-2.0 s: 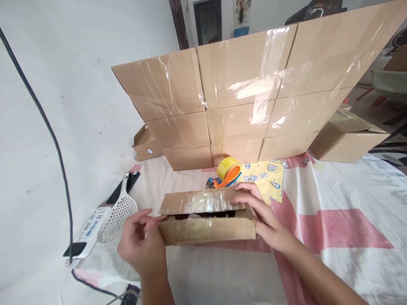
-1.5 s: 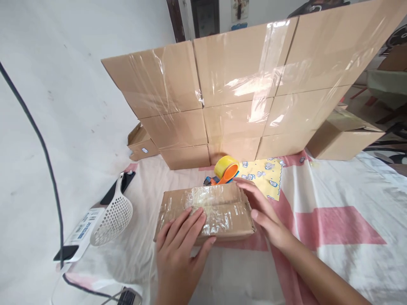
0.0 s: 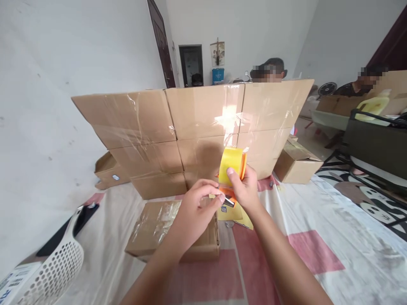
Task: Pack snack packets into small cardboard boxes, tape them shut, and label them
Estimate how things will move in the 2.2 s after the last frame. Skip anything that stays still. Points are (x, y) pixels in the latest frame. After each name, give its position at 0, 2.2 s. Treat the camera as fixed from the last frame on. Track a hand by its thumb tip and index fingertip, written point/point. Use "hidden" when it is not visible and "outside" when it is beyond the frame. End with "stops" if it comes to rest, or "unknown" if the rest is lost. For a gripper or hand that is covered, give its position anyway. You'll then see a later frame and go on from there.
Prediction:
orange and blue tape dispenser with yellow roll: (231, 175) (256, 181)
left hand: (223, 194)/(226, 199) (241, 216)/(235, 229)
right hand: (227, 167)/(225, 172) (275, 143)/(260, 154)

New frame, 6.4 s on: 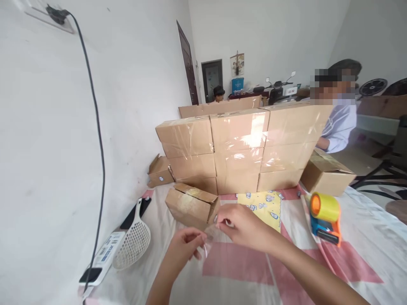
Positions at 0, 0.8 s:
strip of clear tape: (210, 235) (193, 195)
left hand: (209, 233)/(207, 243) (182, 193)/(177, 187)
right hand: (222, 225)/(226, 233) (198, 192)/(202, 194)

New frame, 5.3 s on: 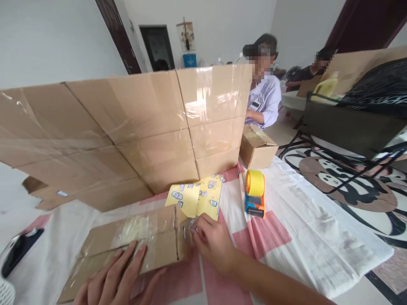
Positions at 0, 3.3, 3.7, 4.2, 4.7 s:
small cardboard box with glossy taped flaps: (130, 250) hidden (326, 209) (256, 149) (253, 149)
orange and blue tape dispenser with yellow roll: (255, 192) (255, 192) (251, 193) (248, 205) (248, 211)
left hand: (154, 262)/(138, 244) (271, 220)/(268, 195) (251, 218)/(262, 200) (249, 231)/(259, 214) (261, 244)/(263, 217)

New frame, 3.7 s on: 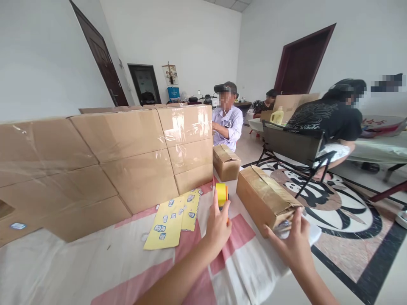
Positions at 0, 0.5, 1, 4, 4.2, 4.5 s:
small cardboard box with glossy taped flaps: (267, 200) (225, 162) stops
orange and blue tape dispenser with yellow roll: (221, 198) (218, 208) (219, 213) (218, 216) stops
left hand: (223, 220)/(230, 204) (221, 232)/(227, 215) (230, 241)/(230, 217) outside outside outside
right hand: (264, 223)/(297, 205) (226, 175)/(241, 160) (232, 184)/(239, 174) outside/(125, 261) (123, 283)/(129, 262) (125, 283)/(127, 275)

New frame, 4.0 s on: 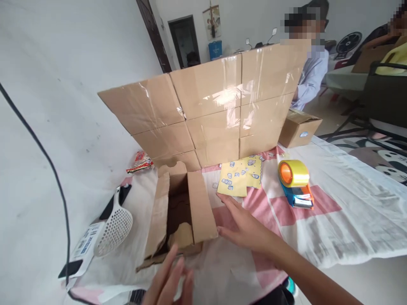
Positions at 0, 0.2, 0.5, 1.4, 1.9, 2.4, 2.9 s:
small cardboard box with notched flaps: (179, 213) (179, 213) (179, 213) (179, 213) (179, 213) (167, 231) (167, 223)
colorful clear snack packet: (140, 163) (140, 163) (139, 160) (117, 174) (201, 194) (177, 196) (159, 213)
left hand: (178, 248)/(176, 243) (102, 199)/(114, 197) (134, 165)/(137, 165) (127, 217)/(123, 216) (178, 265)/(184, 263) (143, 244)/(152, 237) (136, 245)/(150, 238)
right hand: (221, 228)/(218, 196) (216, 210)/(215, 198) (215, 210)/(213, 206) (198, 219)/(200, 182) (214, 208)/(209, 185) (171, 208)/(193, 168) (142, 256)/(156, 224)

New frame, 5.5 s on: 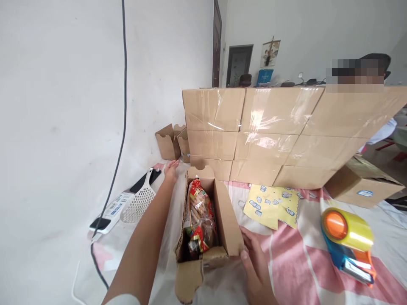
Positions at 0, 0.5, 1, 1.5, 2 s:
right hand: (242, 249)/(240, 229) (246, 251)/(243, 227) (219, 261)/(251, 224) (222, 252)/(255, 226) (219, 253)/(233, 223)

